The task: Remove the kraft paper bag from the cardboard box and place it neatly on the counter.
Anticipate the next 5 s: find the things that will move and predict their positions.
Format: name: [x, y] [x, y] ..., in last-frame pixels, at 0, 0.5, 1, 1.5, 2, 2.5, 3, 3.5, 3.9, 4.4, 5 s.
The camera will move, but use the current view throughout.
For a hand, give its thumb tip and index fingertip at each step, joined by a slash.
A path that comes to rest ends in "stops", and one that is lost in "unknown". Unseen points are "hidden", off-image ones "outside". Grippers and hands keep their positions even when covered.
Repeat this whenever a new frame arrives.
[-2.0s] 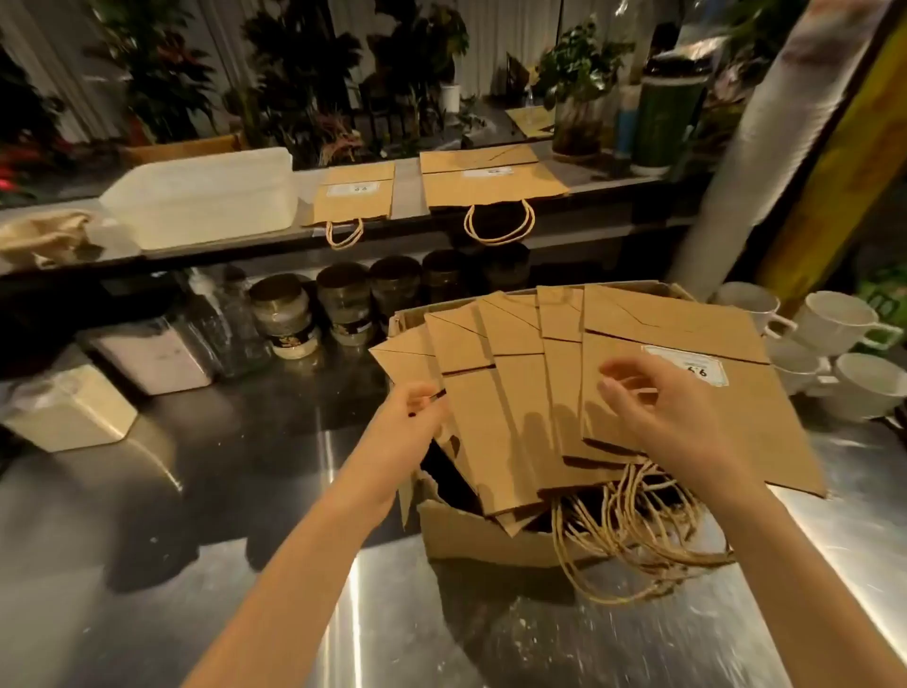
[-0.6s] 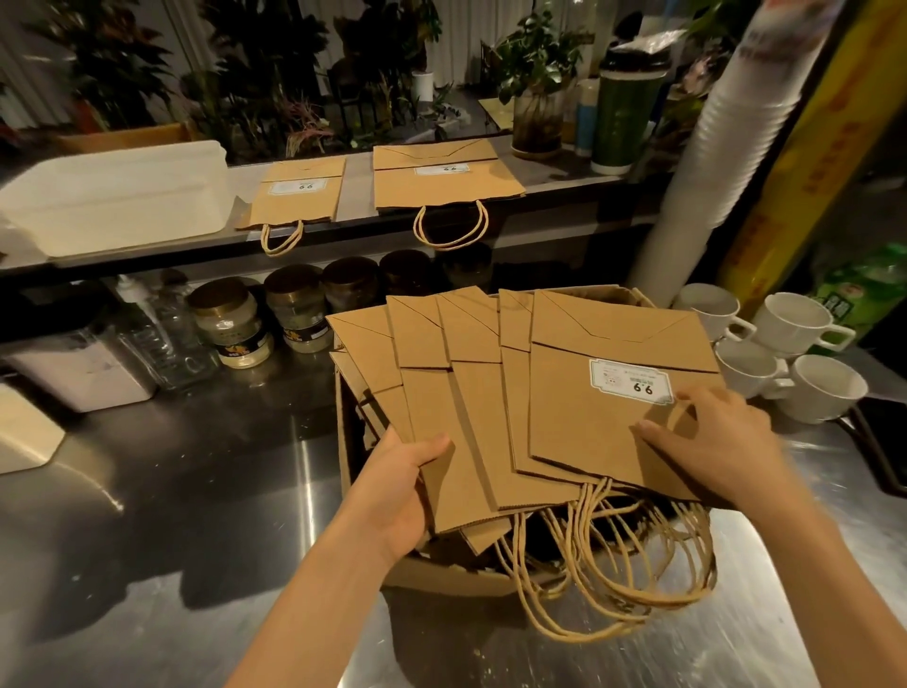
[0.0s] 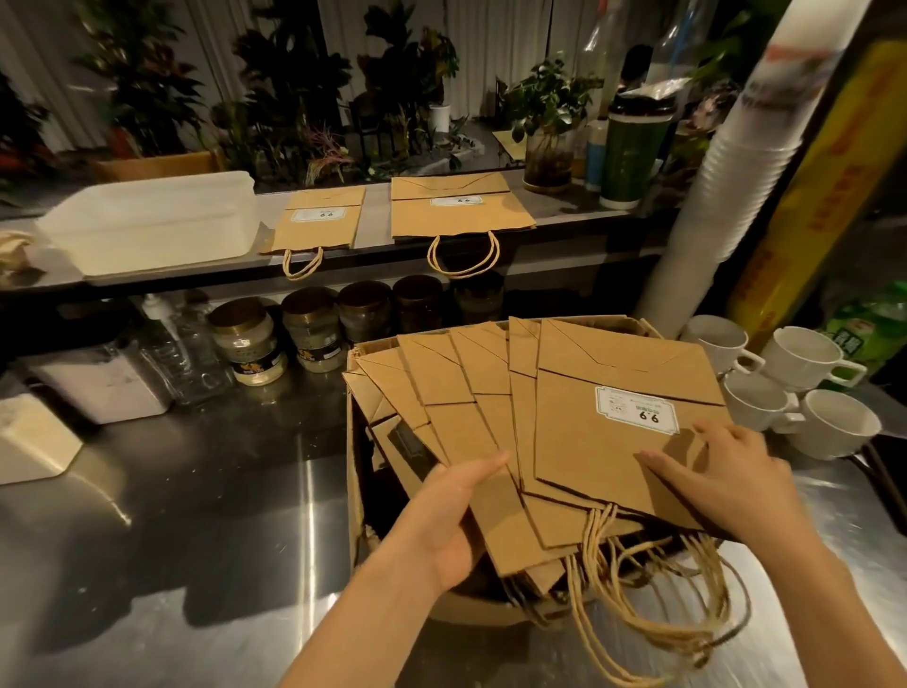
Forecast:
stack of large kraft paper bags: [574, 433] [576, 433] [554, 428] [546, 419] [504, 441] [407, 511] [289, 568] [222, 599] [237, 590] [301, 526] [288, 415]
left hand: [522, 459]/[502, 461] [506, 475]/[498, 466] [519, 433]/[500, 443] [514, 456]/[469, 430] [439, 529]/[445, 506] [240, 447]/[325, 478] [200, 547]/[221, 500] [155, 534]/[132, 449] [193, 515]/[136, 427] [235, 461]/[236, 423] [226, 442]/[234, 441]
right hand: [636, 443]/[688, 428] [633, 485]/[670, 411] [632, 436]/[665, 406] [621, 405]/[647, 392] [597, 436]/[599, 397] [520, 498]/[527, 418] [393, 519]/[401, 475] [347, 500]/[358, 484] [358, 473]/[396, 447] [406, 456]/[413, 438] [406, 470]/[426, 459]

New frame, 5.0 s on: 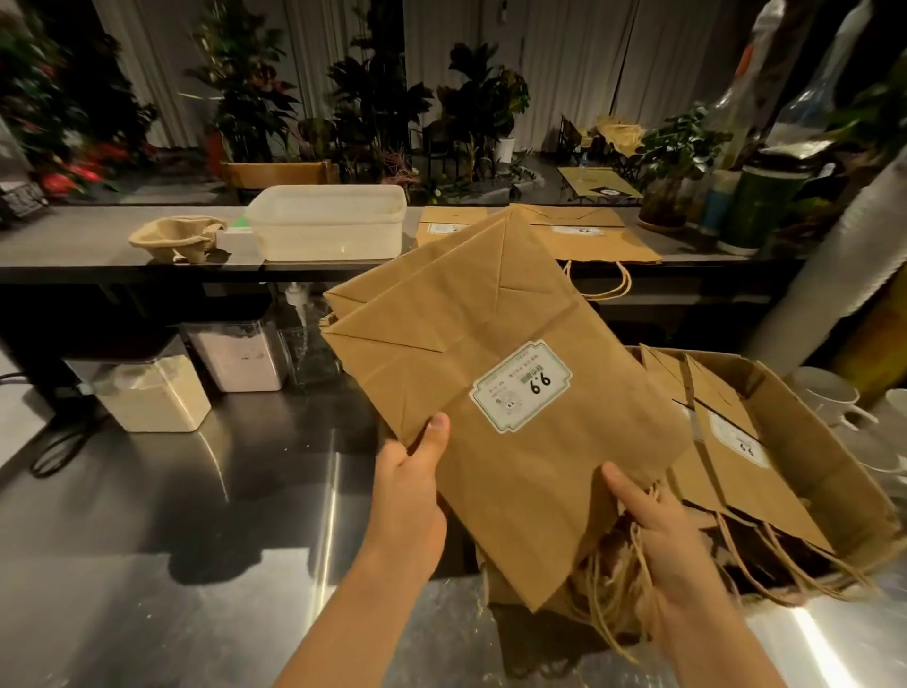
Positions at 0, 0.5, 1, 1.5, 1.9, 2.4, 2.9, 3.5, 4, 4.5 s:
stack of large kraft paper bags: [510, 397] [548, 454] [534, 455] [523, 394] [549, 396] [610, 343] [620, 263] [583, 225] [580, 228] [594, 229]
left hand: [442, 414]/[440, 414] [406, 373]/[421, 355] [406, 379]/[418, 379] [435, 362]/[438, 364] [451, 354]/[462, 339] [536, 273]/[505, 257] [559, 282]/[543, 262] [544, 227]/[521, 218] [545, 229]/[528, 223] [575, 311]/[565, 289]
right hand: [596, 461]/[601, 456] [672, 479]/[656, 476] [670, 473]/[661, 471] [618, 473]/[613, 463] [665, 382]/[645, 366] [674, 323]/[669, 304] [669, 259]/[667, 255] [624, 230]/[643, 219] [631, 233]/[637, 237] [689, 348]/[692, 331]

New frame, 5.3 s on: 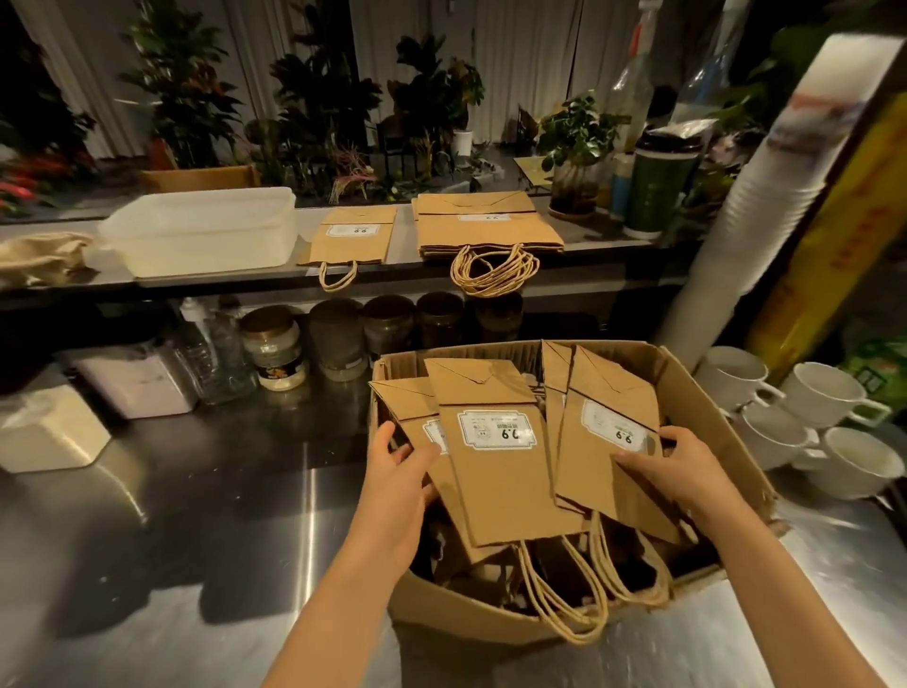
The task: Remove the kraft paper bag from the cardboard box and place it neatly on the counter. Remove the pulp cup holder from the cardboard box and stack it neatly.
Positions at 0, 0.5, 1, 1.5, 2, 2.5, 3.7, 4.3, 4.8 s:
stack of small kraft paper bags: [531, 447] [540, 451] [504, 448] [486, 440] [446, 400] [391, 277] [350, 227] stops
left hand: [445, 440]/[399, 410] [485, 452]/[441, 400] [456, 439]/[438, 397] [444, 430]/[422, 394] [410, 418]/[394, 379] [360, 301]/[340, 267] [335, 250]/[352, 249] [388, 326]/[411, 309] [364, 447]/[378, 426]
right hand: [612, 455]/[654, 435] [604, 433]/[608, 403] [530, 439]/[525, 418] [498, 415]/[512, 391] [458, 395]/[466, 382] [403, 322]/[412, 305] [361, 243]/[372, 246] [427, 351]/[425, 337] [449, 441]/[469, 403]

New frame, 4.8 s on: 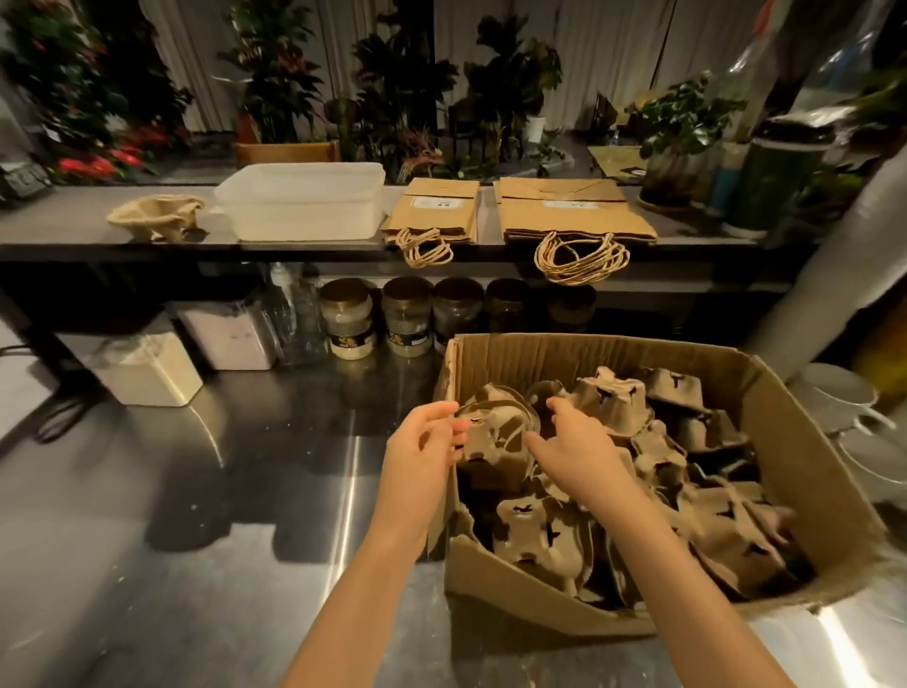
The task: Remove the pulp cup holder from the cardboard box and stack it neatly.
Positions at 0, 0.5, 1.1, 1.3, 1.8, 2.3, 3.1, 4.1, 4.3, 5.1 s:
pulp cup holder: [496, 437] [496, 414] [446, 456] [439, 454] [435, 469] [424, 466] [434, 475] [441, 476] [434, 486] [436, 493]
pulp cup holder: [541, 539] [541, 539] [541, 539] [541, 539] [541, 539] [526, 510] [509, 511] [392, 477] [390, 481] [394, 488]
pulp cup holder: [576, 467] [576, 467] [576, 467] [576, 467] [576, 467] [576, 467] [576, 467] [576, 467] [576, 467] [563, 446]
left hand: [445, 419]/[460, 400] [430, 454]/[433, 437] [404, 440]/[454, 439] [372, 442]/[414, 424] [361, 458]/[397, 443] [343, 456]/[381, 442] [346, 465]/[382, 449] [394, 480]/[424, 461] [362, 471]/[396, 444] [363, 471]/[397, 452]
right hand: [524, 425]/[544, 390] [515, 427]/[509, 408] [462, 502]/[475, 443] [556, 498]/[575, 462] [536, 531]/[576, 494] [516, 509]/[578, 471] [518, 529]/[533, 497] [335, 550]/[344, 519] [483, 478]/[495, 438] [597, 443]/[599, 427]

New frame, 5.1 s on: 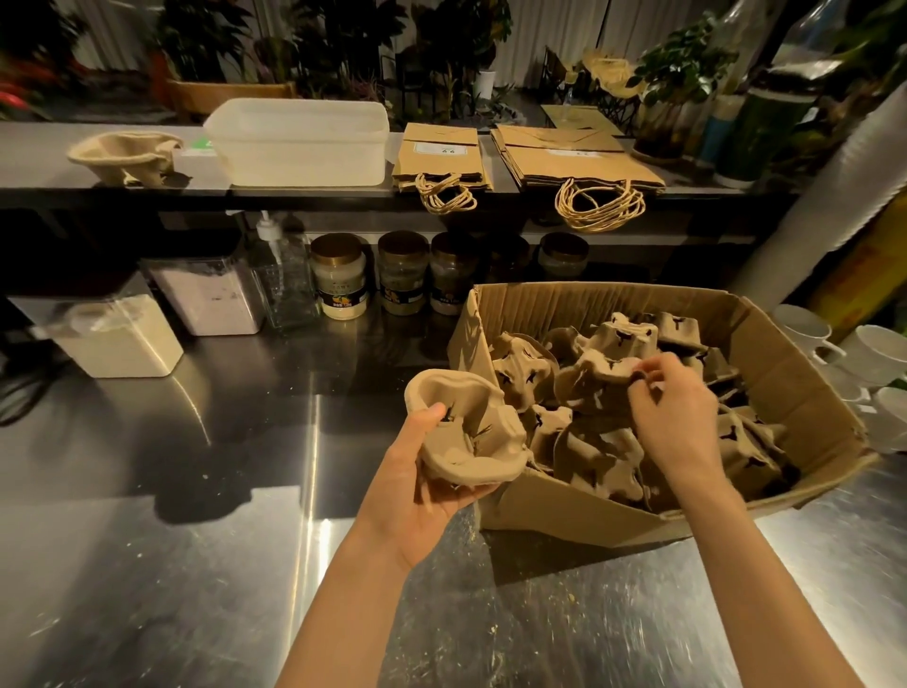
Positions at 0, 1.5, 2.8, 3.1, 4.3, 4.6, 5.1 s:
pulp cup holder: [465, 440] [460, 441] [479, 450] [483, 453] [552, 422] [608, 402] [623, 407]
pulp cup holder: [598, 383] [460, 422] [481, 435] [484, 439] hidden hidden hidden
pulp cup holder: [602, 465] [638, 459] [596, 402] [584, 424] [559, 396] [618, 377] [633, 388]
pulp cup holder: [624, 339] [624, 339] [624, 339] [624, 339] [624, 339] [628, 347] [639, 324]
left hand: [442, 411]/[460, 395] [433, 409]/[454, 385] [453, 418]/[477, 397] [460, 420]/[490, 407] [534, 384]/[547, 365] [591, 365]/[595, 350] [610, 375]/[594, 362]
right hand: [635, 376]/[635, 362] [588, 435]/[602, 397] [621, 378]/[616, 370] [590, 378]/[581, 370] [621, 357]/[643, 307] [603, 385]/[615, 318] [641, 340]/[644, 302]

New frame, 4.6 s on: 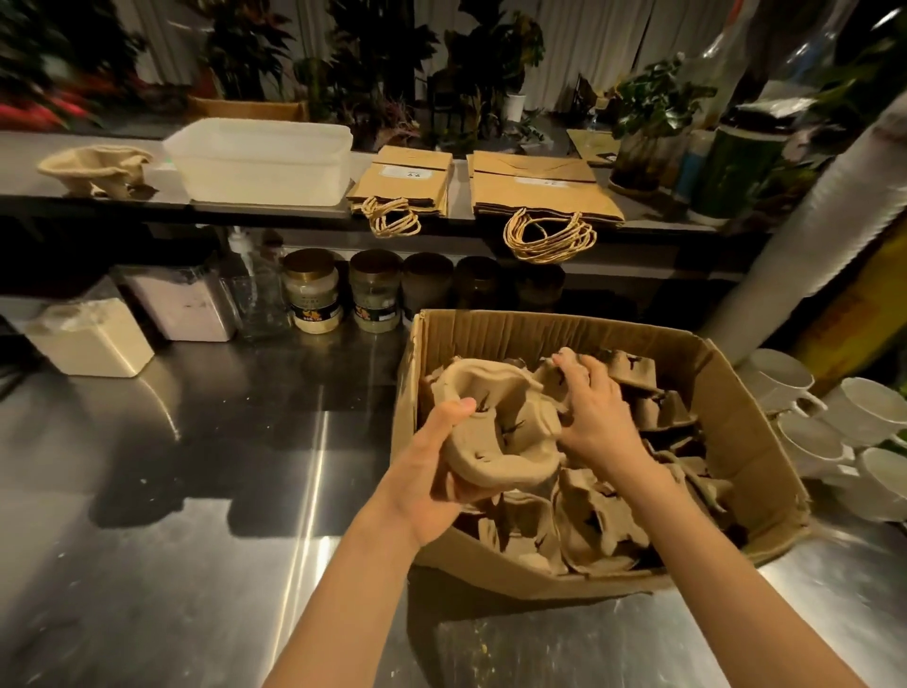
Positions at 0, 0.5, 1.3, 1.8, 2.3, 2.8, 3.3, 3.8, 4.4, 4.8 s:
pulp cup holder: [496, 447] [522, 453] [511, 466] [508, 467] [519, 482] [502, 469] [506, 466] [537, 471] [523, 467] [520, 466]
pulp cup holder: [497, 423] [520, 434] hidden hidden hidden hidden hidden hidden hidden hidden
pulp cup holder: [567, 386] [584, 362] [553, 415] [535, 403] [542, 434] [545, 408] [541, 390] [537, 437] [523, 433] [521, 431]
left hand: [476, 407]/[496, 390] [505, 418]/[502, 401] [540, 430]/[496, 400] [534, 431]/[490, 392] [538, 469]/[508, 412] [534, 430]/[495, 394] [521, 429]/[497, 387] [525, 424]/[503, 398] [499, 427]/[492, 396] [485, 420]/[484, 399]
right hand: [539, 424]/[557, 355] [582, 379]/[588, 340] [570, 394]/[573, 356] [561, 396]/[553, 426] [533, 394]/[540, 314] [554, 374]/[563, 359] [556, 406]/[553, 416] [537, 419]/[558, 440] [547, 480]/[533, 447] [548, 505]/[547, 495]

